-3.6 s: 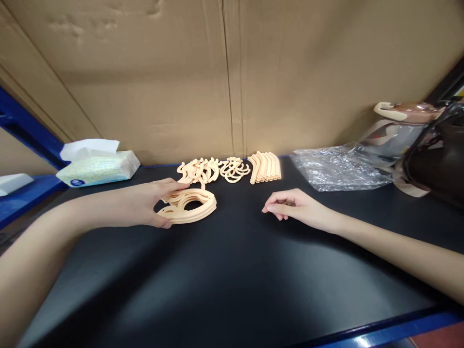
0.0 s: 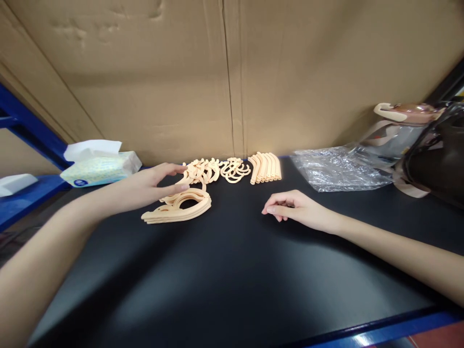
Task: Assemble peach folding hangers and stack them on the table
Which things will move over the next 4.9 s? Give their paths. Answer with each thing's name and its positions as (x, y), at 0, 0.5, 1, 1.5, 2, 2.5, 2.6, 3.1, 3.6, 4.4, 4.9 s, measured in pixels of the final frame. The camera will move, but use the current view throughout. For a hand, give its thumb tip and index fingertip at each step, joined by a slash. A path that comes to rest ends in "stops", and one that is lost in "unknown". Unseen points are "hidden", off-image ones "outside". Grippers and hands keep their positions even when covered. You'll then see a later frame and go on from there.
pair of small peach hanger clips: hidden hidden hidden hidden hidden hidden hidden (189, 169) (224, 158) (251, 212) (250, 212)
left hand: (187, 187)/(185, 169) (197, 174)/(191, 168) (196, 169)/(191, 169) (196, 162)/(191, 161) (197, 167)/(197, 161) (198, 168)/(196, 164) (198, 169)/(196, 163) (198, 163)/(197, 160) (235, 149)/(233, 142) (270, 204)/(272, 202) (270, 202)/(269, 196)
right hand: (267, 211)/(266, 218) (270, 209)/(267, 217) (267, 209)/(265, 216) (268, 209)/(265, 217) (268, 209)/(265, 217) (269, 209)/(266, 218) (269, 209)/(265, 217) (269, 210)/(265, 218) (269, 204)/(262, 203) (271, 202)/(269, 193) (272, 203)/(268, 192)

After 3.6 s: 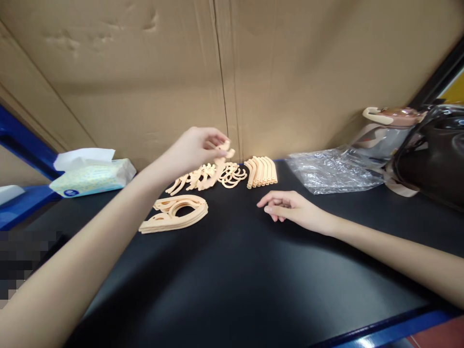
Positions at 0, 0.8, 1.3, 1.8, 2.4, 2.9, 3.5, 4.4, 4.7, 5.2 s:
pair of small peach hanger clips: (220, 164) (248, 217) (247, 218) (252, 213) (249, 214) (248, 214) (243, 216) (247, 213) stops
peach hanger hook: hidden hidden hidden hidden hidden hidden hidden (234, 169) (246, 210) (249, 245)
left hand: (230, 155)/(228, 148) (267, 208)/(268, 206) (266, 206)/(266, 201) (252, 224)/(257, 220) (246, 221)/(253, 221) (244, 221)/(251, 221) (226, 176)/(226, 177) (234, 176)/(232, 179) (255, 228)/(253, 233) (265, 274)/(263, 283)
right hand: (266, 209)/(259, 208) (268, 206)/(265, 197) (269, 208)/(265, 196) (268, 207)/(263, 203) (267, 210)/(263, 209) (266, 211)/(261, 209) (266, 211)/(262, 210) (271, 208)/(264, 209) (271, 202)/(269, 203) (271, 201)/(270, 203)

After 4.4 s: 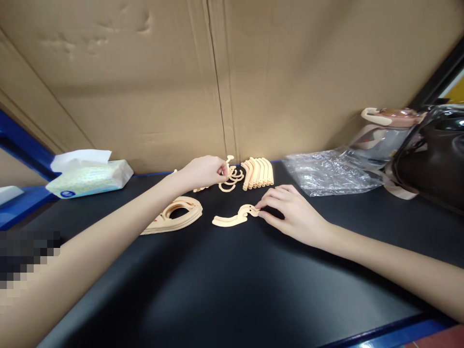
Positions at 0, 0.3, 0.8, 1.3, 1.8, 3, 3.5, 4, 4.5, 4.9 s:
peach hanger hook: (228, 171) (236, 214) (239, 250) (227, 247) (224, 246) (217, 261) (215, 264) stops
left hand: (227, 178)/(225, 181) (244, 232)/(242, 237) (253, 279)/(252, 289) (240, 273)/(235, 283) (240, 270)/(230, 281) (222, 226)/(222, 234) stops
right hand: (262, 212)/(256, 213) (264, 205)/(262, 206) (264, 204)/(262, 206) (262, 206)/(260, 208) (262, 206)/(260, 209) (264, 165)/(267, 156) (268, 162)/(270, 154) (268, 164)/(270, 156) (271, 163)/(274, 159) (273, 166)/(275, 165)

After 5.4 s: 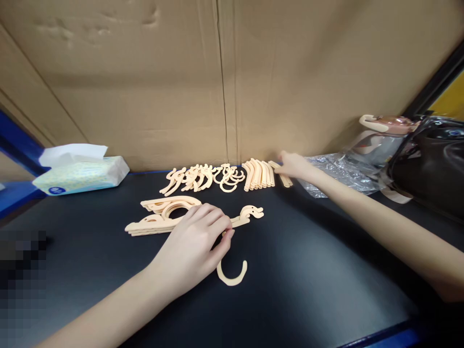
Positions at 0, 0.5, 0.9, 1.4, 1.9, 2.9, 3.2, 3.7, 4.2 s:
peach hanger hook: (220, 267) (218, 267) (218, 269) (228, 270) (233, 271) (232, 273) (240, 282) (249, 295) (252, 292)
curved peach hanger arm: (281, 174) (277, 160) (269, 227) (270, 234) stops
curved peach hanger arm: (286, 173) (280, 158) (268, 221) (268, 227) stops
left hand: (230, 231)/(228, 237) (227, 227)/(226, 235) (226, 227)/(224, 237) (227, 245)/(217, 254) (222, 251)/(219, 259) (219, 253)/(218, 263) (225, 259)/(225, 271) (249, 269)/(243, 287) (251, 267)/(246, 279)
right hand: (277, 170)/(279, 161) (273, 160)/(273, 143) (282, 227)/(266, 211) (282, 235)/(279, 228) (278, 235)/(276, 230) (273, 236)/(266, 228) (272, 236)/(261, 224) (267, 267)/(247, 246) (272, 269)/(261, 260)

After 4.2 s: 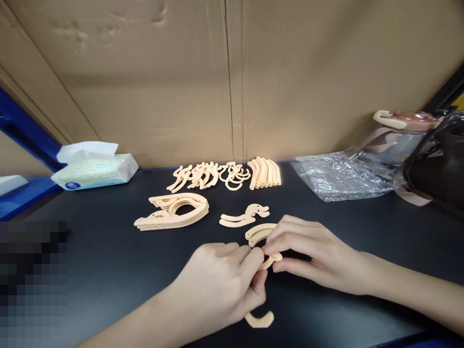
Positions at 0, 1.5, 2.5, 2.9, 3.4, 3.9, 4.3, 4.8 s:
peach hanger hook: (257, 292) (266, 238) (265, 247) (265, 256) (276, 222) (278, 230) (284, 230) (292, 214)
curved peach hanger arm: (266, 235) (266, 235) (266, 235) (266, 235) (266, 235) (266, 235) (266, 235) (278, 236)
left hand: (257, 266)/(251, 278) (249, 233)/(256, 218) (254, 233)/(258, 225) (259, 237)/(259, 236) (255, 240)/(263, 228) (265, 269)/(272, 268) (262, 271)/(273, 260) (254, 255)/(254, 255)
right hand: (278, 270)/(267, 260) (278, 279)/(267, 276) (273, 270)/(263, 240) (274, 258)/(264, 247) (282, 227)/(275, 218) (285, 241)/(273, 237) (281, 246)/(284, 254) (284, 218)/(292, 230)

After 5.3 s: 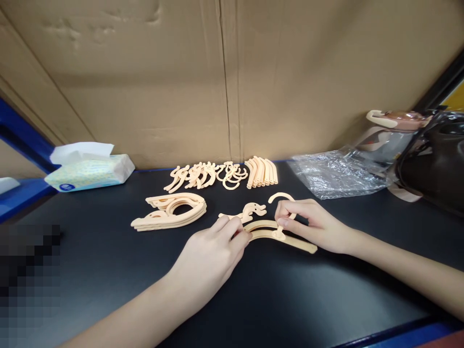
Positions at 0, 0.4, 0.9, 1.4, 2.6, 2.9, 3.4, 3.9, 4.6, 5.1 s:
curved peach hanger arm: (279, 238) (280, 263) (279, 264) (239, 287) (241, 244) (242, 245) (239, 244) (239, 241) (239, 245) (244, 246)
left hand: (243, 240)/(248, 238) (245, 245)/(251, 241) (260, 265)/(265, 254) (253, 271)/(250, 271) (246, 245)/(245, 245) (244, 243)/(243, 250) (248, 243)/(244, 247) (247, 241)/(243, 247) (250, 246)/(250, 241) (249, 244)/(250, 252)
right hand: (277, 221)/(286, 232) (279, 219)/(289, 229) (279, 226)/(287, 233) (278, 226)/(286, 233) (274, 216)/(272, 224) (275, 217)/(272, 224) (275, 220)/(279, 227) (275, 219)/(278, 226) (275, 218)/(274, 224) (276, 217)/(278, 225)

